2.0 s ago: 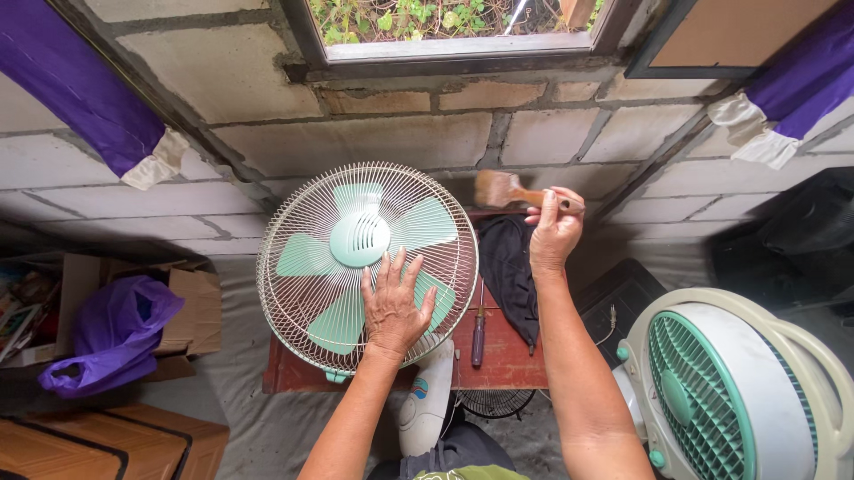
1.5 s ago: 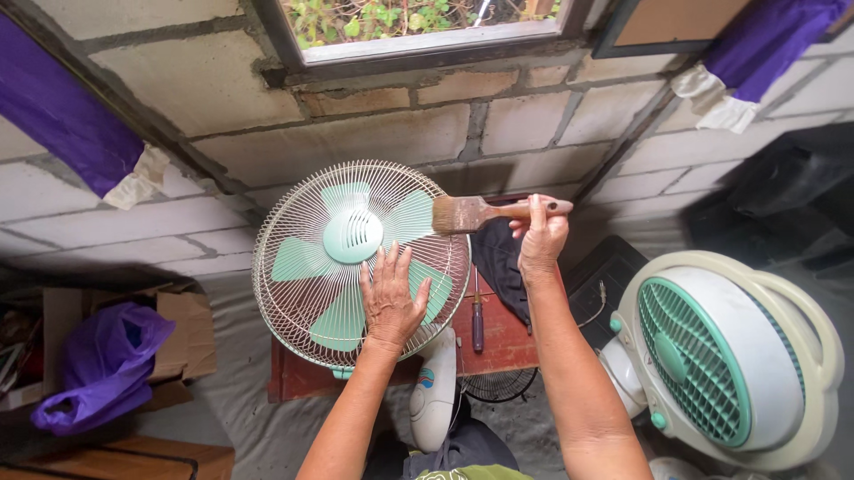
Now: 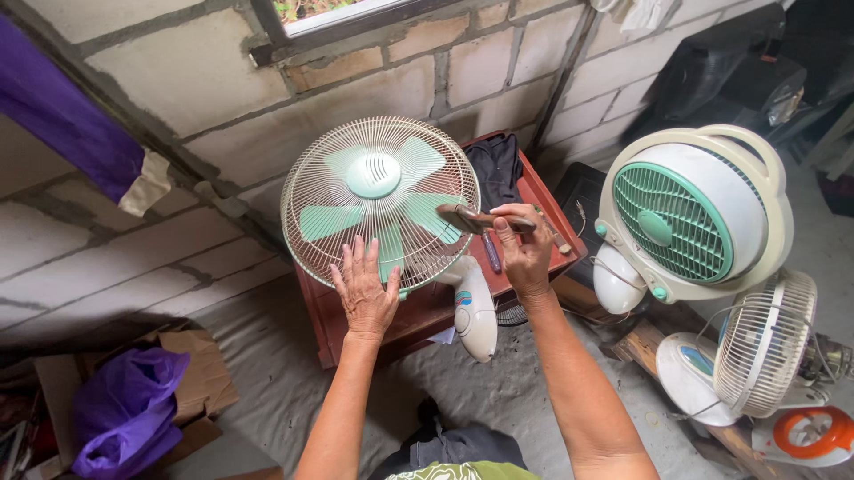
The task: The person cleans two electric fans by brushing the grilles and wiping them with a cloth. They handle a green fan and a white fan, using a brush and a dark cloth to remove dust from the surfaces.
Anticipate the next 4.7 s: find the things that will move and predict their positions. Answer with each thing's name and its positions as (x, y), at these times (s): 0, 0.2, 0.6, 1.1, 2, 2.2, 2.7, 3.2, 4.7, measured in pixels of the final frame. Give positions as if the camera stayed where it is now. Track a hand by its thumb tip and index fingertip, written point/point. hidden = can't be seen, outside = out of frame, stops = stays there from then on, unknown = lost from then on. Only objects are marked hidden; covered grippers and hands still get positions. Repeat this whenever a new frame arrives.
wooden-handled paintbrush: (483, 220) (469, 234) (485, 217) (436, 240) (421, 209) (443, 182) (510, 210) (557, 237) (518, 240)
left hand: (398, 270)/(372, 241) (393, 282)/(363, 255) (382, 312)/(350, 289) (367, 348)/(330, 332) (339, 309)/(306, 289) (341, 294)/(311, 270) (399, 272)/(386, 240) (488, 282)/(491, 251) (508, 255)/(498, 232)
right hand: (497, 217)/(496, 214) (501, 221)/(499, 218) (492, 224)/(498, 216) (450, 248)/(450, 241) (442, 197)/(445, 194) (471, 195)/(477, 190) (555, 237)/(549, 230) (604, 263)/(601, 259) (534, 245)/(539, 232)

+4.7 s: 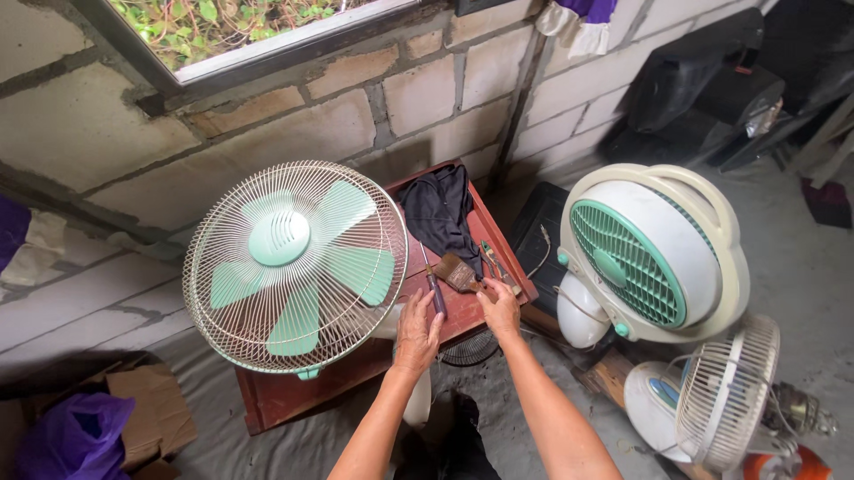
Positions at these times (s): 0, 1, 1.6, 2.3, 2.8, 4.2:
dark cloth: (439, 213) (439, 213) (430, 203) (460, 195) (478, 272) (445, 370)
left hand: (440, 315)/(430, 290) (447, 259)/(435, 240) (427, 241)/(414, 229) (450, 231)/(419, 205) (465, 285)/(458, 260) (391, 408)/(360, 378)
right hand: (479, 294)/(486, 279) (474, 253)/(485, 237) (442, 244)/(456, 222) (478, 181)/(477, 174) (509, 258)/(498, 235) (466, 353)/(472, 332)

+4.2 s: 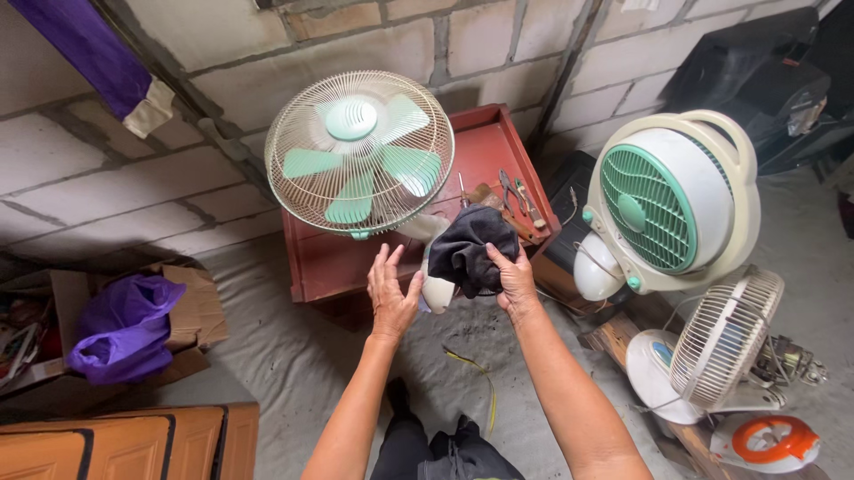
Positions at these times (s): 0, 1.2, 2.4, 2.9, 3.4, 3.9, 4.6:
dark cloth: (471, 249) (449, 230) (431, 247) (426, 242) (449, 233) (448, 234) (433, 237)
left hand: (421, 276)/(398, 247) (382, 232)/(381, 202) stops
right hand: (490, 246)/(496, 233) (442, 239)/(450, 228) (439, 290)/(428, 270) (423, 281)/(424, 262) (453, 251)/(469, 243) (410, 233)/(416, 217) (414, 278)/(413, 266)

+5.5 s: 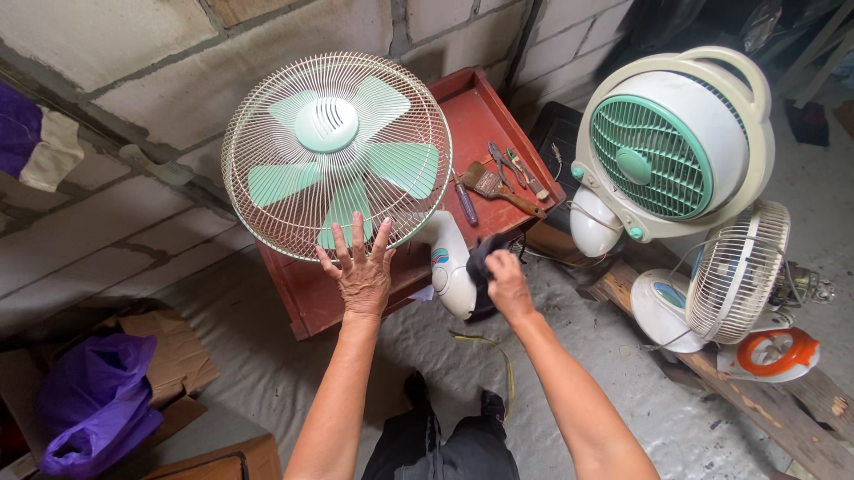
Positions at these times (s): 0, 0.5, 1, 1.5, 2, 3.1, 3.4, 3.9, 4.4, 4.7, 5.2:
dark cloth: (486, 264) (458, 239) (494, 240) (518, 174) (490, 89) (475, 122) stops
left hand: (393, 251)/(389, 222) (395, 251)/(389, 222) (425, 254)/(413, 221) (496, 216)/(486, 175) (494, 140)/(482, 101) (435, 203)/(417, 166) (359, 248)/(327, 221) (302, 243)/(256, 231) (311, 211)/(244, 217) (312, 213)/(245, 218) (313, 218)/(247, 224)
right hand: (492, 275)/(485, 259) (448, 259)/(454, 248) (500, 214)/(513, 212) (539, 131)/(557, 107) (513, 32)/(530, 7) (471, 156)/(474, 144) (451, 192)/(457, 181) (445, 178)/(460, 166) (414, 138)/(448, 133) (416, 143)/(449, 137) (433, 177)/(461, 168)

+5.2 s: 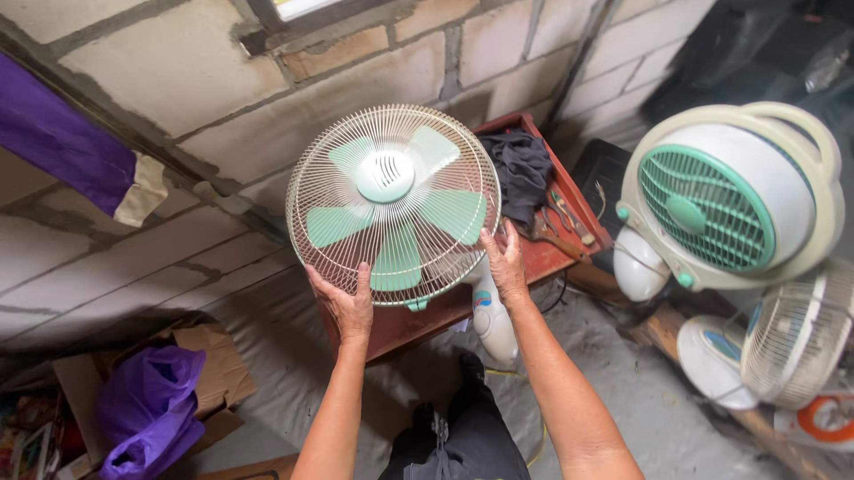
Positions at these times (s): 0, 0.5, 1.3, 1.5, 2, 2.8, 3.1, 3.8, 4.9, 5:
wire-grille fan with green blades: (394, 207) (398, 211) (391, 196) (384, 196) (381, 204) (383, 223) (394, 228) (445, 218) (592, 228) (619, 238)
left hand: (366, 266)/(304, 268) (392, 311)/(342, 297) (460, 291)/(431, 277) (453, 283)/(431, 272) (450, 276)/(441, 268) (451, 290)/(444, 285) (464, 299)/(456, 292) (499, 318)/(489, 313) (590, 360)/(581, 331) (607, 371)/(599, 342)
right hand: (483, 232)/(508, 221) (495, 302)/(533, 286) (492, 315)/(518, 286) (484, 308)/(512, 279) (479, 294)/(503, 276) (484, 311)/(507, 290) (495, 325)/(518, 304) (519, 359)/(544, 342) (592, 412)/(629, 411) (613, 423)/(658, 427)

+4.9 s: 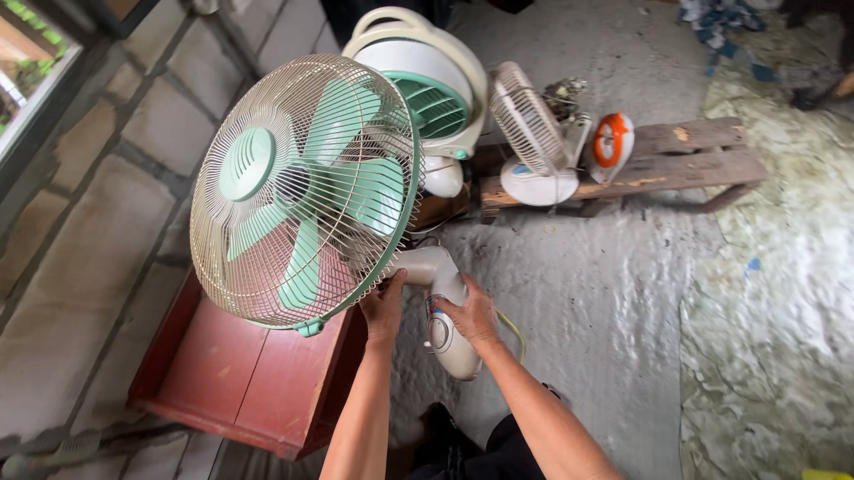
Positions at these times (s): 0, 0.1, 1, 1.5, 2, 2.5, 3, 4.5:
wire-grille fan with green blades: (307, 195) (327, 183) (564, 125) (615, 78) (663, 19) (710, 3) (701, 7) (651, 54)
left hand: (401, 272)/(383, 261) (418, 266)/(400, 255) (626, 227)/(601, 211) (666, 177)/(641, 164) (709, 111)/(690, 111) (765, 81)/(742, 84) (760, 75)/(736, 85) (711, 86)/(693, 93)
right hand: (434, 301)/(459, 273) (448, 293)/(477, 264) (654, 262)/(683, 244) (686, 214)/(713, 204) (742, 136)/(761, 129) (804, 102)/(814, 93) (803, 90)/(814, 77) (749, 88)/(752, 80)

